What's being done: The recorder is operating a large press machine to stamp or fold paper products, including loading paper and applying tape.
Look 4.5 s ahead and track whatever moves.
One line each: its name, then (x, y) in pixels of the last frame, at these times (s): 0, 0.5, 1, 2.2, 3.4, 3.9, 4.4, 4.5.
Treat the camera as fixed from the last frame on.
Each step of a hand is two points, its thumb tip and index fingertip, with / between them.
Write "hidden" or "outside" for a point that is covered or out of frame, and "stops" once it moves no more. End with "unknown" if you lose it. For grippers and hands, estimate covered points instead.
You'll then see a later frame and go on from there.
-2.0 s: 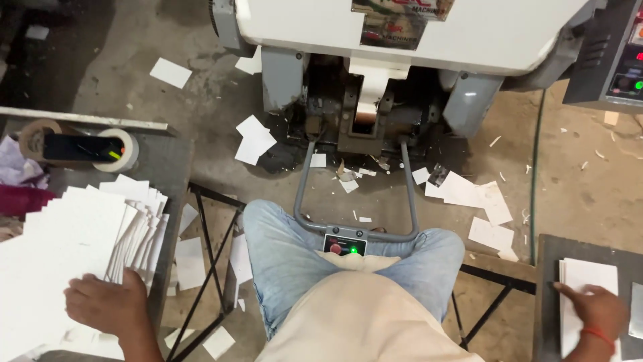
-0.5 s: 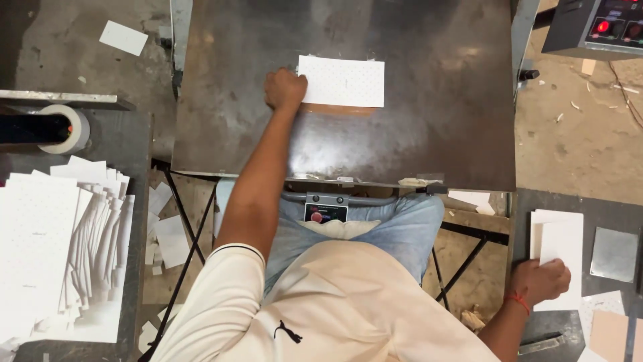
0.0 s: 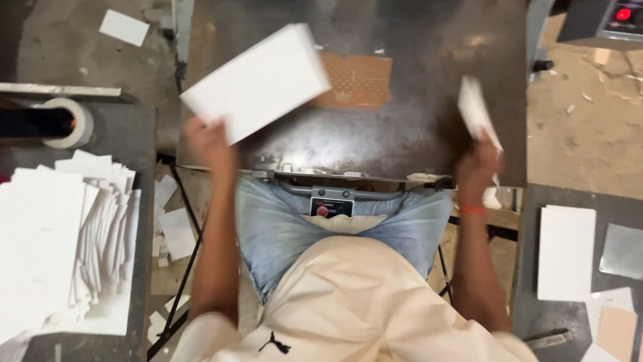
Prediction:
white paper sheet: (257, 82) (26, 238) (32, 235) (48, 265) stops
white paper sheet: (478, 123) (347, 79) (349, 71) hidden hidden (365, 59) (344, 73) (327, 72)
white paper sheet: (566, 253) (566, 253) (566, 253) (566, 253) (575, 261) (574, 264) (568, 190) (487, 120)
left hand: (219, 122)/(210, 122) (58, 291)/(19, 299) (102, 242)/(75, 241) (265, 193)/(265, 188) (310, 185)/(311, 183) (313, 49)/(316, 48) (308, 73)/(299, 70) (284, 81)/(273, 75)
right hand: (478, 152)/(481, 133) (344, 101)/(336, 92) (348, 88)/(342, 85) (559, 174)/(570, 174) (543, 263)/(561, 262) (547, 262)/(567, 260) (561, 192)/(547, 196) (497, 145)/(493, 144)

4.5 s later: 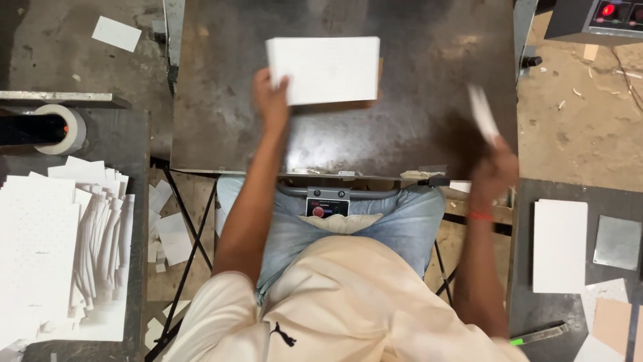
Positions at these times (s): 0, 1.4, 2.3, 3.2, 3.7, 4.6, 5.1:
white paper sheet: (325, 70) (50, 227) (46, 258) (46, 258) (46, 258) (46, 258) hidden
white paper sheet: (485, 121) (358, 73) hidden hidden hidden (348, 69) (43, 226)
white paper sheet: (560, 246) (560, 246) (560, 246) (584, 269) (580, 265) (583, 200) (363, 83)
left hand: (281, 79)/(271, 73) (108, 221)/(88, 218) (118, 227)/(90, 226) (319, 193)/(320, 192) (328, 146)/(328, 150) (316, 76)/(307, 73) (36, 269)/(6, 273)
right hand: (496, 146)/(492, 145) (357, 84)/(354, 78) unknown

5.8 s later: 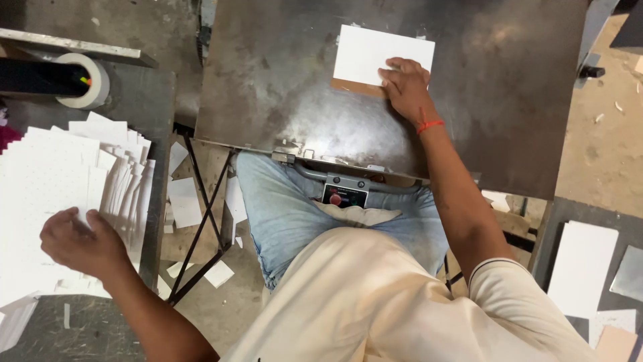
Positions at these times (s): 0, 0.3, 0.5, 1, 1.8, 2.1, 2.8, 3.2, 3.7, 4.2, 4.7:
white paper sheet: (384, 58) (385, 56) (391, 59) (426, 15) (426, 15) (426, 15) (426, 15) (395, 67) (290, 60) (34, 218) (42, 228)
white paper sheet: (583, 269) (583, 269) (583, 269) (583, 269) (589, 280) (592, 271) (588, 264) (549, 115) (427, 85) (387, 62) (380, 58)
left hand: (93, 227)/(83, 218) (93, 227)/(84, 218) (97, 227)/(86, 218) (122, 224)/(89, 225) (128, 226)/(76, 236) (128, 225)/(75, 238) (319, 121)/(320, 116) (350, 65)/(332, 60) (249, 100)/(231, 88) (67, 275)/(35, 287) (96, 244)/(93, 242)
right hand: (386, 82)/(380, 72) (384, 79)/(389, 70) (378, 84)/(392, 70) (414, 46)/(422, 26) (558, 257)/(574, 273) (576, 257)/(582, 264) (586, 273)/(586, 266) (539, 146)/(544, 129) (420, 103)/(413, 87) (375, 86)/(371, 70) (380, 80)/(378, 67)

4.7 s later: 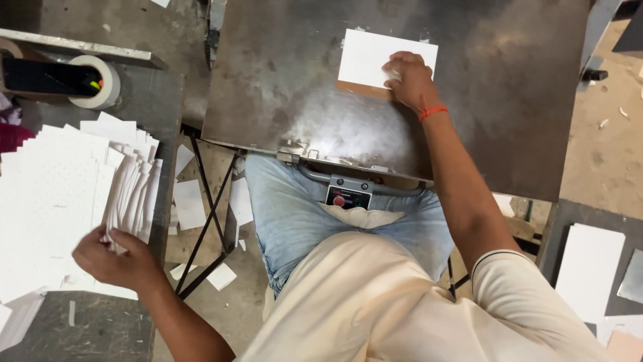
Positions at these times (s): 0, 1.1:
left hand: (102, 233)/(100, 231) (120, 212)/(91, 210)
right hand: (387, 84)/(385, 72) (541, 216)/(548, 212)

